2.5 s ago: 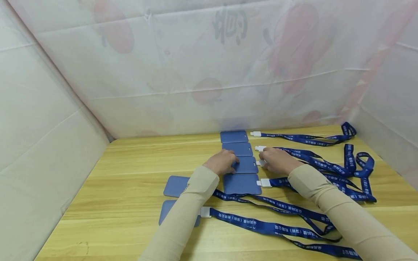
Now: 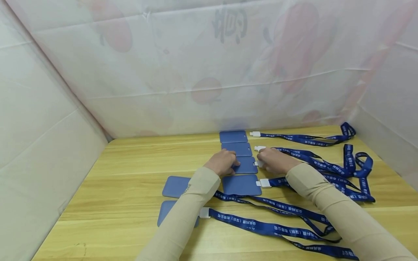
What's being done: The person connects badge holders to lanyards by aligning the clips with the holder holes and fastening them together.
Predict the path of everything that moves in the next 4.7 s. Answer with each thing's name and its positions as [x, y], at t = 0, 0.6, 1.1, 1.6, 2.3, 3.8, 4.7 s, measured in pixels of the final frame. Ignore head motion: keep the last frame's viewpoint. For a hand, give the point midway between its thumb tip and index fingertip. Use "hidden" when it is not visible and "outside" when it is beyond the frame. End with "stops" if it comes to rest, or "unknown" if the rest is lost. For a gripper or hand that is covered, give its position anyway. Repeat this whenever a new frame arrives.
left hand: [241, 170] [240, 170] [240, 170] [240, 170] [240, 170] [240, 171] [240, 160]

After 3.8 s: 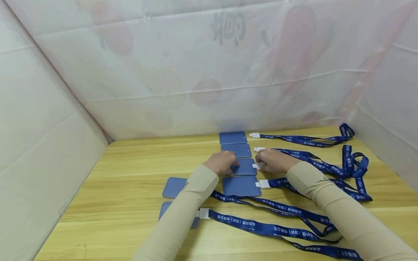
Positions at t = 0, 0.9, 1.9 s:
left hand: [239, 172] [240, 161] [237, 152]
right hand: [263, 169] [264, 163] [264, 154]

